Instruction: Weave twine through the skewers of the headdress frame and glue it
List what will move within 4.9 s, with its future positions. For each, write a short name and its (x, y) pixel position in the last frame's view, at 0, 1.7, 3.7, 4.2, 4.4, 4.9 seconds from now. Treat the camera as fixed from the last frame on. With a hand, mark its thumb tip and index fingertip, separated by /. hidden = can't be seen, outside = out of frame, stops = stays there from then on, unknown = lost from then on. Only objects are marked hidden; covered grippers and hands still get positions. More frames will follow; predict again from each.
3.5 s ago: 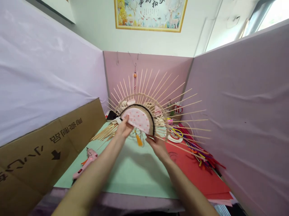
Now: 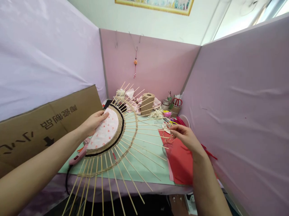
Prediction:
fan-shaped skewer headdress frame: (117, 136) (115, 136) hidden (118, 134) (118, 134) (121, 131)
length of jute twine: (168, 132) (169, 134) (163, 137) (165, 139) (161, 136) (152, 149)
left hand: (111, 114)/(111, 114) (103, 114)/(104, 115) unknown
right hand: (170, 131)/(169, 130) (173, 133)/(173, 134) (168, 138)/(169, 139) (172, 140)/(171, 141) (164, 144)/(164, 146) (140, 157)/(138, 160)

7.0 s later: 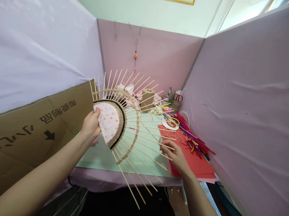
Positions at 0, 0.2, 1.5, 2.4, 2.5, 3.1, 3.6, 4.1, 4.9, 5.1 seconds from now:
fan-shaped skewer headdress frame: (121, 122) hidden hidden (120, 118) (122, 118) (122, 116) (121, 114) (121, 113) (125, 108) (123, 106)
length of jute twine: (159, 140) (161, 138) (154, 143) (166, 144) (163, 143) (156, 145) (167, 147) (166, 146) (163, 148) (165, 149)
right hand: (161, 147)/(162, 147) (168, 145)/(167, 145) (149, 152)/(147, 148) (171, 150)/(170, 150) (165, 149)/(163, 150) (151, 153)/(149, 149) (173, 154)/(171, 154) (171, 154)/(169, 154) (161, 160)/(161, 156) (170, 158)/(169, 158)

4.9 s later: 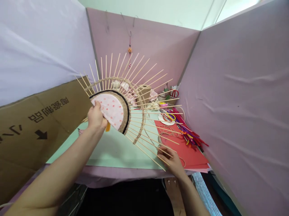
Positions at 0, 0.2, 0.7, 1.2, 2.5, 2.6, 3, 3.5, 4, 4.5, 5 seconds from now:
fan-shaped skewer headdress frame: (121, 104) (119, 103) (115, 101) (128, 102) (118, 98) (117, 97) (124, 91) (138, 96) (132, 99) (121, 103) (117, 104)
length of jute twine: (160, 143) (161, 143) (163, 144) (152, 140) (162, 143) (162, 143) (161, 139) (157, 142) stops
left hand: (97, 101)/(100, 100) (95, 100)/(98, 100) (92, 101)/(96, 101) (105, 102)/(109, 101) (95, 99)/(98, 100) (94, 99)/(97, 100) (101, 94)/(104, 94) (117, 99)/(119, 97) (121, 110)/(120, 107) (113, 114)/(112, 109) (113, 115)/(112, 110)
right hand: (158, 154)/(158, 151) (167, 152)/(166, 152) (170, 154)/(169, 155) (140, 148)/(139, 150) (169, 151)/(168, 145) (169, 150)/(170, 144) (161, 149)/(163, 147) (160, 139)/(158, 133) (153, 100)/(152, 88) (127, 93)/(127, 82) (121, 93)/(119, 82)

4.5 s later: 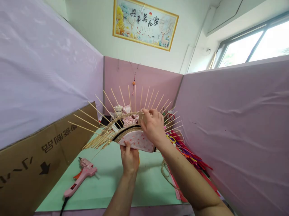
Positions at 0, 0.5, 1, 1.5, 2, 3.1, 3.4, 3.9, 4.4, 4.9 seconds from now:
left hand: (127, 139)/(124, 135) (127, 141)/(125, 135) (127, 140)/(125, 135) (128, 140)/(127, 136) (137, 141)/(134, 137) (133, 141)/(129, 136) stops
right hand: (141, 121)/(142, 111) (137, 120)/(136, 112) (140, 122)/(137, 113) (157, 125)/(153, 118) (155, 126)/(151, 116) (175, 128)/(173, 127) (171, 129)/(170, 129) (173, 131)/(172, 132) (176, 133)/(173, 132) (173, 135)/(171, 136)

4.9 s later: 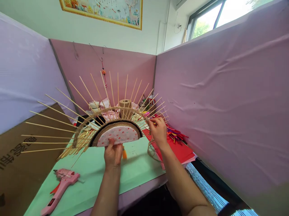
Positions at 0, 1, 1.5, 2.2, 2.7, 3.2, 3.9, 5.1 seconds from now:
left hand: (111, 136)/(105, 133) (109, 136)/(104, 132) (108, 137)/(105, 132) (107, 137)/(106, 132) (107, 137)/(106, 132) (107, 137)/(106, 132) (105, 137)/(106, 132) (103, 138)/(105, 131)
right hand: (150, 120)/(149, 121) (152, 122)/(150, 117) (155, 121)/(154, 115) (155, 128)/(155, 128) (152, 128)/(152, 130) (161, 131)/(160, 131) (153, 133)/(152, 133) (156, 142)/(156, 144)

